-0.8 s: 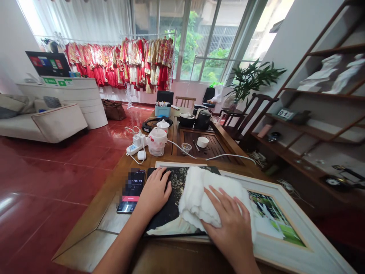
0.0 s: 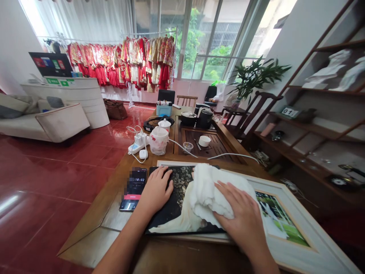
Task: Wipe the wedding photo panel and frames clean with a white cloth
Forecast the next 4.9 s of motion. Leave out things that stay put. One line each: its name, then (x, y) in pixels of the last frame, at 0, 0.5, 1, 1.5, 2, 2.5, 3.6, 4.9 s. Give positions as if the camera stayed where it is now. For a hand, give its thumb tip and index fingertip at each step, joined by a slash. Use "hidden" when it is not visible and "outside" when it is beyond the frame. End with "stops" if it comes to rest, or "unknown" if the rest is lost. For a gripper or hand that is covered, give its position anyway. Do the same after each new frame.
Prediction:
folded white cloth: (222, 196) (200, 194) (216, 190) (207, 190) (214, 192) (210, 191) (216, 190) (199, 192)
right hand: (217, 207)/(215, 185) (184, 211)/(186, 190) (205, 199)/(207, 177) (196, 204)/(193, 179) (206, 203)/(202, 180) (200, 203)/(196, 181) (204, 199)/(204, 179) (190, 205)/(186, 182)

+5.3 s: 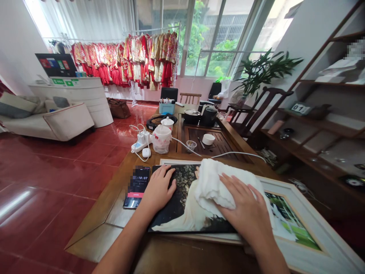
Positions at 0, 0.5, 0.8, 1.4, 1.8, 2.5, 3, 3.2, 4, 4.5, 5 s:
folded white cloth: (232, 190) (207, 193) (213, 191) (215, 191) (208, 195) (232, 189) (225, 202) (204, 201) (203, 179) (217, 203) (215, 180)
right hand: (217, 198)/(218, 177) (198, 204)/(193, 180) (204, 203)/(199, 179) (204, 204)/(200, 181) (197, 209)/(191, 183) (218, 197)/(218, 177) (213, 216)/(208, 190) (195, 218)/(187, 189) (192, 191)/(189, 169) (210, 221)/(200, 191) (205, 188)/(202, 169)

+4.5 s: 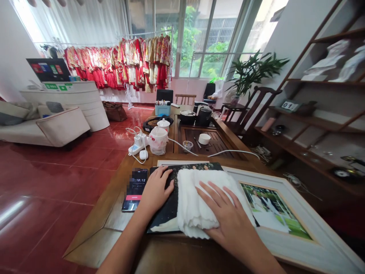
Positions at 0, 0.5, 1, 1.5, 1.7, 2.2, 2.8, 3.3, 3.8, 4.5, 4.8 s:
folded white cloth: (212, 201) (211, 179) (222, 198) (220, 179) (220, 173) (237, 203) (221, 177) (231, 204) (215, 182) (215, 198) (207, 179)
right hand: (207, 219)/(196, 191) (201, 187)/(198, 168) (220, 214)/(209, 187) (211, 190)/(208, 170) (209, 182)/(207, 164) (227, 219)/(223, 192) (212, 186)/(211, 168) (224, 219)/(218, 194) (206, 191)/(203, 172) (211, 213)/(201, 188) (199, 190)/(195, 171)

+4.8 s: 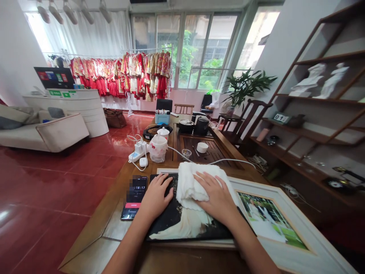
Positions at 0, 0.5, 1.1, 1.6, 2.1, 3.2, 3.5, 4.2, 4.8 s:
folded white cloth: (204, 185) (213, 207) (211, 189) (218, 203) (213, 188) (222, 199) (226, 205) (228, 203) (220, 189)
right hand: (197, 195)/(193, 177) (210, 227)/(199, 199) (205, 199)/(201, 180) (215, 218)/(206, 192) (207, 200)/(204, 180) (217, 211)/(212, 190) (219, 219)/(213, 196) (222, 218)/(219, 196) (214, 199)/(213, 180)

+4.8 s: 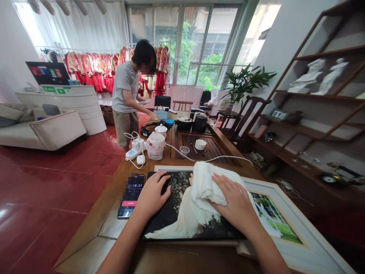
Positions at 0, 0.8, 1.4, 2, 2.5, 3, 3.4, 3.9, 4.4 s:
folded white cloth: (218, 186) (213, 190) (213, 209) (207, 193) (207, 199) (205, 203) (202, 197) (204, 207) (202, 197)
right hand: (211, 197)/(211, 178) (206, 203)/(203, 183) (212, 227)/(200, 199) (200, 206)/(195, 184) (198, 212)/(192, 188) (198, 219)/(191, 193) (195, 211)/(188, 187) (199, 225)/(189, 195) (195, 211)/(190, 187)

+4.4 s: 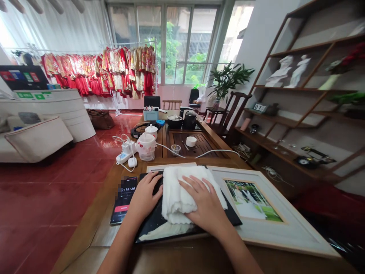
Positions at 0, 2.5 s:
folded white cloth: (191, 193) (306, 217)
left hand: (162, 186)/(164, 177) (190, 191)/(192, 185)
right hand: (185, 207)/(179, 184) (315, 230)/(307, 211)

